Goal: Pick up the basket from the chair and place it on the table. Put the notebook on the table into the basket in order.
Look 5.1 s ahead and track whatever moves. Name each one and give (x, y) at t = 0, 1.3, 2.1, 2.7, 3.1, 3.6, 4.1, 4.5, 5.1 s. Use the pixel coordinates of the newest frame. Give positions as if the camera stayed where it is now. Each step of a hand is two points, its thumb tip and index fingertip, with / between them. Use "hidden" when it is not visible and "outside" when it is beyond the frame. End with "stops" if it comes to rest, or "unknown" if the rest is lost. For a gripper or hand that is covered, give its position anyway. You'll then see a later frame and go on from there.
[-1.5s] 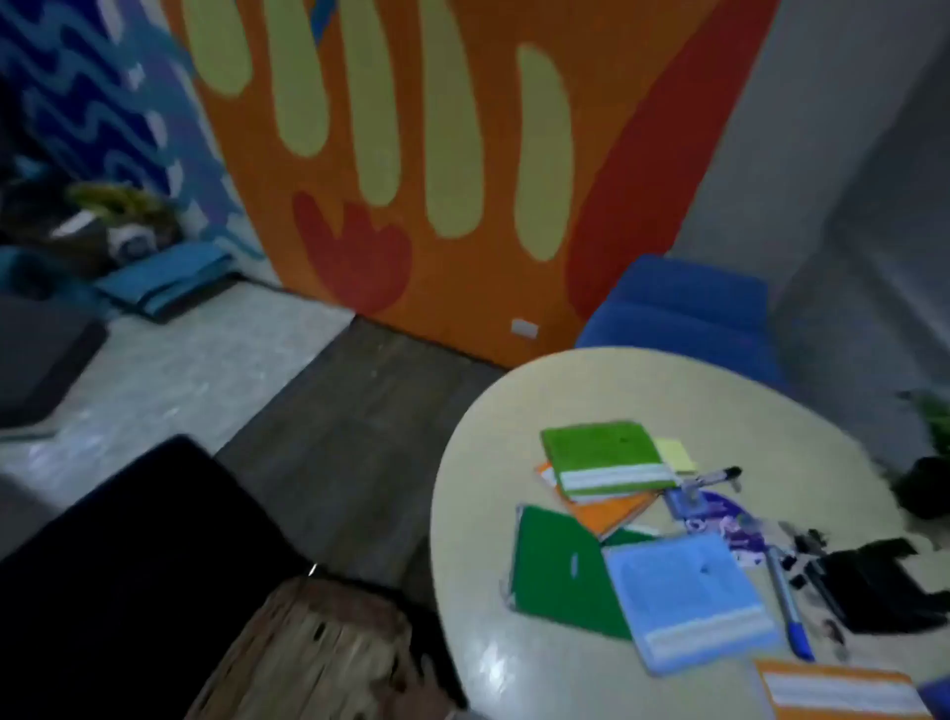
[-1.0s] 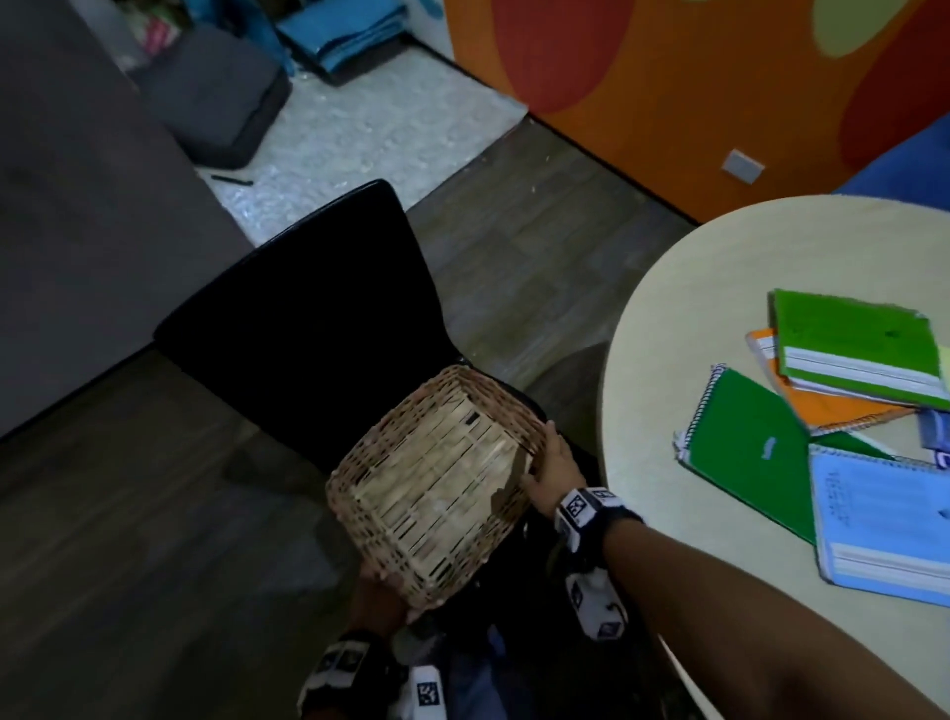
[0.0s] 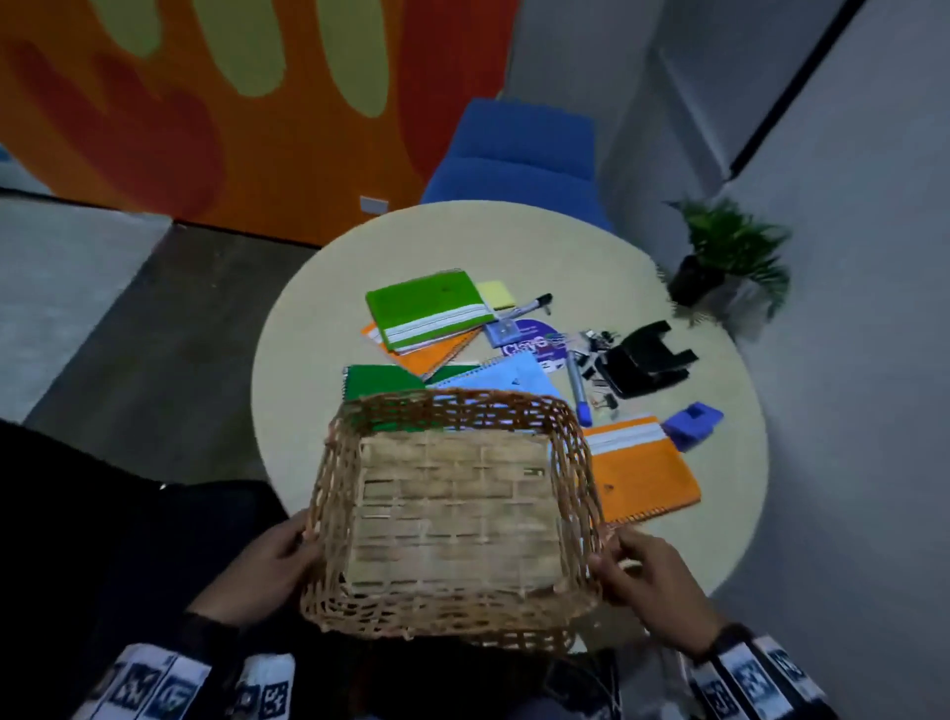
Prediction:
woven wicker basket: (456, 515) (484, 552) stops
orange spiral notebook: (638, 469) (625, 477) (684, 398) (529, 558) (521, 560) (528, 477) stops
light blue spiral notebook: (502, 380) (502, 380) (502, 380) (502, 380) (502, 380) (515, 397) (541, 359) (564, 498) (535, 563)
left hand: (330, 541)/(354, 522) (637, 446)/(621, 435) (639, 360)/(631, 352) (509, 517)/(500, 516) (514, 515)/(497, 504) (489, 393)/(467, 376) (524, 331)/(525, 334) (592, 413)/(616, 368) (526, 563)/(520, 524)
right hand: (590, 561)/(610, 581) (681, 496)/(667, 510) (771, 425)/(782, 385) (591, 533)/(607, 490) (569, 566)/(570, 535) (567, 496)/(575, 457) (612, 451)/(630, 392) (601, 459)/(598, 449) (604, 582)/(595, 570)

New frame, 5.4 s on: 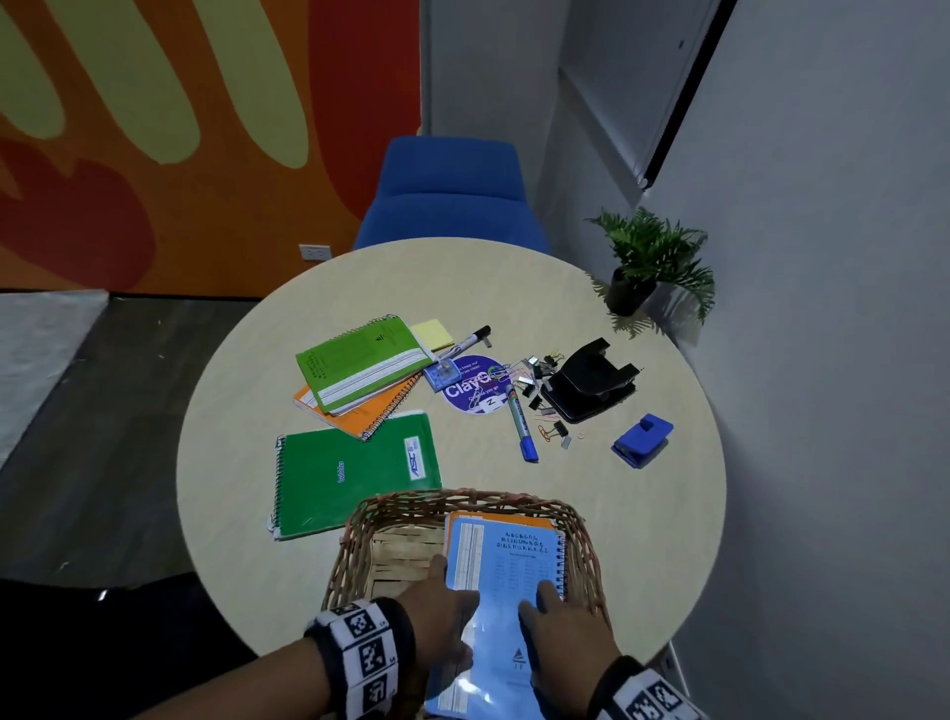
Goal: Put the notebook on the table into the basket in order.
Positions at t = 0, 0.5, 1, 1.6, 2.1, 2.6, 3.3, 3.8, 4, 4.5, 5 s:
light blue spiral notebook: (499, 616) (503, 598) (503, 598) (503, 598) hidden hidden hidden hidden hidden hidden hidden
lime green spiral notebook: (364, 362) (364, 362) (372, 363) (367, 381) (506, 628) (502, 620) (427, 660) stops
orange spiral notebook: (364, 411) (364, 411) (364, 411) (364, 411) (364, 411) (364, 411) (358, 383) (353, 379) (330, 384) (462, 559) (506, 611)
left hand: (468, 656)/(462, 618) (410, 463)/(409, 444) (343, 356)/(316, 341) (332, 403)/(315, 390) (449, 627)/(440, 635) (468, 623)/(460, 580) (320, 381)/(308, 378) (310, 390)/(297, 390) (291, 379)/(287, 399) (421, 544)/(424, 547) (473, 598)/(472, 583)
right hand: (537, 660)/(528, 609) (463, 561)/(469, 509) (374, 398)/(371, 398) (408, 392)/(401, 391) (547, 617)/(560, 580) (557, 636)/(543, 600) (378, 423)/(383, 424) (371, 395)/(372, 412) (360, 407)/(357, 412) (520, 631)/(537, 604) (554, 641)/(563, 608)

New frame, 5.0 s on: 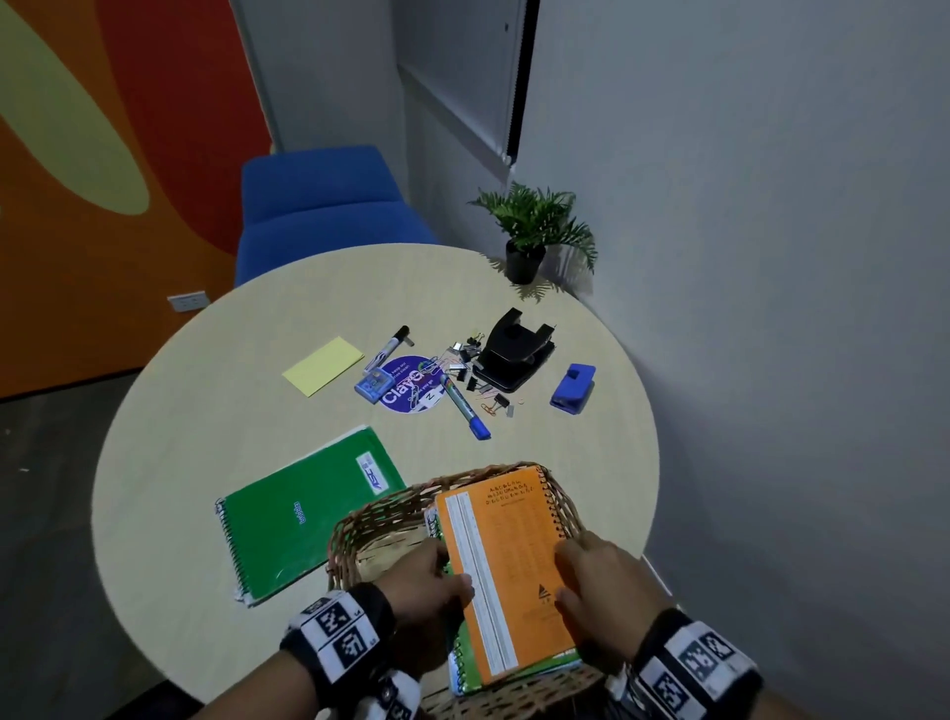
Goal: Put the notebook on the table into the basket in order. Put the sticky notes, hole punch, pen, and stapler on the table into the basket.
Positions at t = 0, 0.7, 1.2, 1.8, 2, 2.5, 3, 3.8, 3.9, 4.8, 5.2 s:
orange spiral notebook: (509, 572) (469, 599) (469, 599) (469, 599) (469, 599) hidden hidden hidden hidden hidden hidden
dark green spiral notepad: (307, 512) (315, 511) (329, 506) (414, 383) (487, 490) (511, 570) (500, 578) (514, 579) stops
yellow sticky note pad: (322, 365) (322, 365) (322, 365) (322, 365) (322, 365) (322, 365) (322, 365) (329, 361) (329, 366) (369, 503) (409, 629)
small blue hole punch: (573, 387) (573, 387) (573, 387) (573, 387) (573, 387) (573, 387) (573, 387) (573, 387) (573, 387) (574, 379) (443, 453)
left hand: (474, 576)/(469, 564) (237, 497)/(214, 498) (258, 526)/(253, 525) (331, 308)/(334, 274) (390, 382)/(378, 353) (484, 567)/(467, 488) (493, 623)/(488, 591) (338, 375)/(323, 373) (319, 372)/(303, 372) (338, 505)/(334, 475) (375, 671)/(387, 637)
right hand: (556, 583)/(555, 553) (422, 532)/(428, 482) (370, 472)/(381, 461) (469, 405)/(464, 401) (527, 476)/(504, 458) (565, 573)/(551, 517) (552, 584)/(556, 562) (505, 424)/(500, 406) (501, 404)/(499, 388) (574, 384)/(577, 375) (468, 435)/(441, 433)

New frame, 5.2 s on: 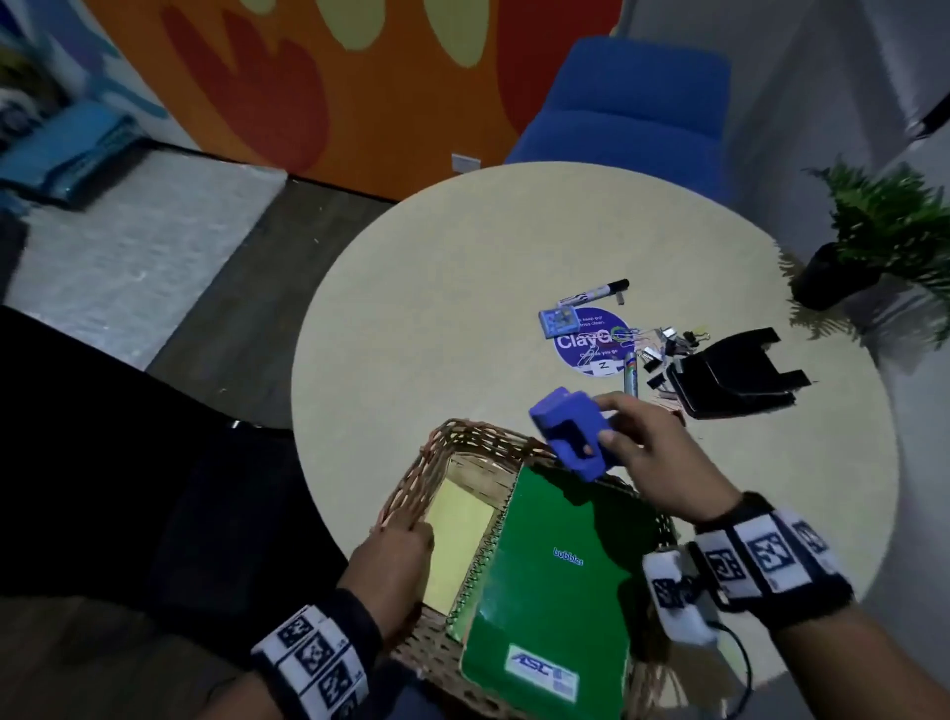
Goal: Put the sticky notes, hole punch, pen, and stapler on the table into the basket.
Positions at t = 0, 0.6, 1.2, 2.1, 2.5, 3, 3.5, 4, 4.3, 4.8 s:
small blue hole punch: (573, 432) (461, 477) (482, 475) stops
small light blue stapler: (558, 321) (558, 321) (558, 321) (555, 297) (493, 419) (470, 527) stops
white marker with black cap: (594, 294) (594, 294) (594, 294) (584, 277) (615, 300) (598, 422) (463, 520) (437, 551) stops
grey marker with blue cap: (631, 376) (631, 376) (631, 376) (631, 376) (631, 376) (631, 376) (631, 376) (631, 376) (626, 399) (593, 364)
left hand: (403, 557)/(428, 539) (420, 607)/(425, 584) (467, 404)/(474, 407) (556, 314)/(562, 285) (496, 425)/(510, 417) (485, 466)/(492, 455) (434, 404)/(447, 405) (409, 401)/(418, 398) (493, 418)/(493, 413) (593, 363)/(587, 362)
right hand: (610, 434)/(583, 414) (483, 472)/(472, 455) (567, 388)/(571, 374) (600, 283)/(600, 278) (623, 322)/(624, 312) (600, 441)/(594, 427) (455, 520)/(464, 513) (586, 401)/(600, 400) (621, 422)/(639, 411) (596, 407)/(615, 413)

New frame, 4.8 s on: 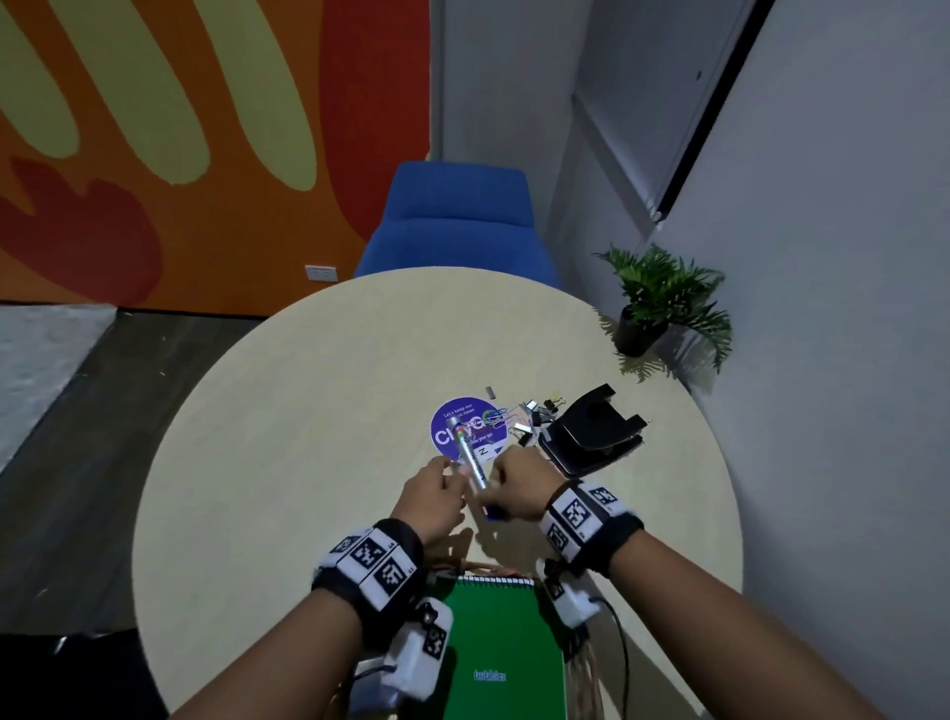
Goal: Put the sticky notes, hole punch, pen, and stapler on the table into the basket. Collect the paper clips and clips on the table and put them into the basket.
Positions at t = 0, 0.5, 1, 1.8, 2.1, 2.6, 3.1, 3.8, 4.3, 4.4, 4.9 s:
woven wicker basket: (468, 675) (468, 675) (468, 675) (468, 675) (481, 688) (537, 681) (527, 660) stops
grey marker with blue cap: (471, 460) (392, 566) (332, 690) (424, 677) stops
large black hole punch: (592, 432) (589, 431) (578, 439) (497, 710) (517, 678) (587, 654) (594, 612) stops
black binder clip: (557, 486) (557, 486) (557, 486) (557, 486) (557, 486) (557, 486) (559, 488) hidden hidden hidden (503, 603)
pale paper clip: hidden hidden hidden hidden hidden hidden hidden hidden (459, 614) (461, 653) (471, 683)
left hand: (467, 464)/(463, 462) (397, 583)/(401, 580) (338, 719)/(327, 659) (291, 674)/(290, 621) (317, 671)/(339, 671) (397, 655)/(420, 632) (474, 452)/(460, 451) (485, 423)/(482, 422) (450, 607)/(466, 605) (452, 637)/(469, 638) (432, 498)/(435, 490)
right hand: (481, 503)/(499, 505) (566, 442)/(586, 424) (579, 441)/(579, 389) outside outside/(479, 674) outside/(552, 651) (562, 485)/(566, 472) (561, 480)/(570, 475) (557, 465)/(569, 460) (556, 467)/(563, 460) (493, 610)/(484, 599)

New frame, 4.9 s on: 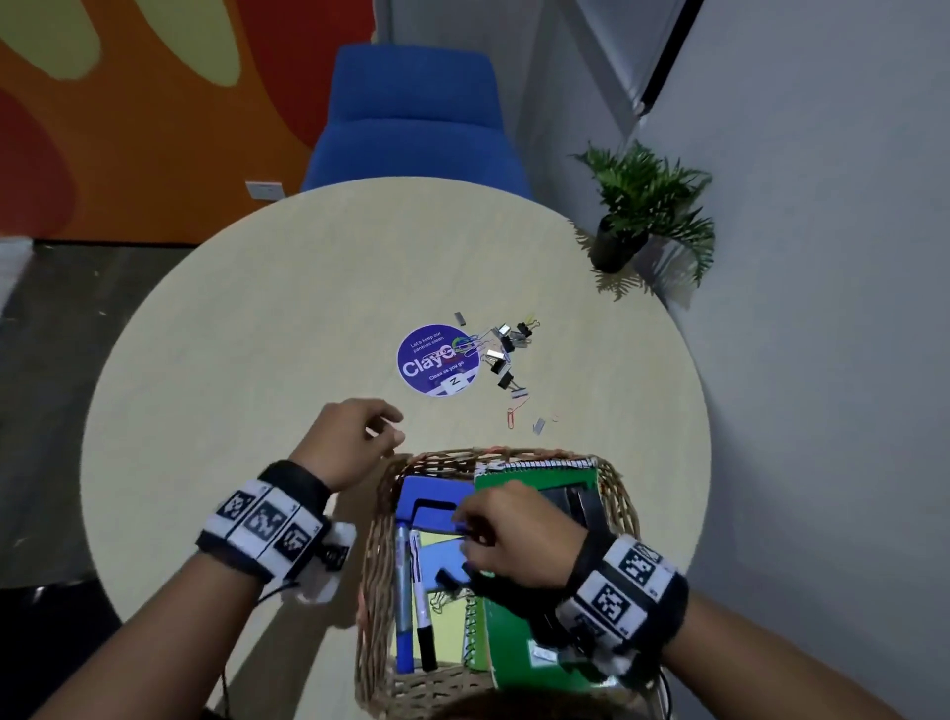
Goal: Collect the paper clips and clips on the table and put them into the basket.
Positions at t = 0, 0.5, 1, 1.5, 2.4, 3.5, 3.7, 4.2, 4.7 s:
black binder clip: (478, 530) hidden hidden hidden (446, 630) stops
small strip of staples: (539, 426) (545, 408) (551, 390) (592, 379) (447, 586) hidden hidden hidden hidden
pink paper clip: hidden hidden hidden hidden hidden (552, 408) (548, 387) (478, 511) hidden
left hand: (398, 436)/(401, 428) (443, 373)/(437, 374) (514, 413)/(520, 418) (515, 392)/(507, 404) (415, 395)/(415, 395) (433, 354)/(438, 344) (444, 420)/(447, 413) (412, 502)/(427, 503) (448, 368)/(440, 366)
right hand: (466, 543)/(457, 532) (541, 426)/(539, 431) (552, 395)/(554, 393) (596, 384)/(593, 382) (473, 524)/(452, 507) (561, 409)/(554, 408) (556, 384)/(548, 385) (477, 489)/(475, 501) (536, 390)/(537, 381)

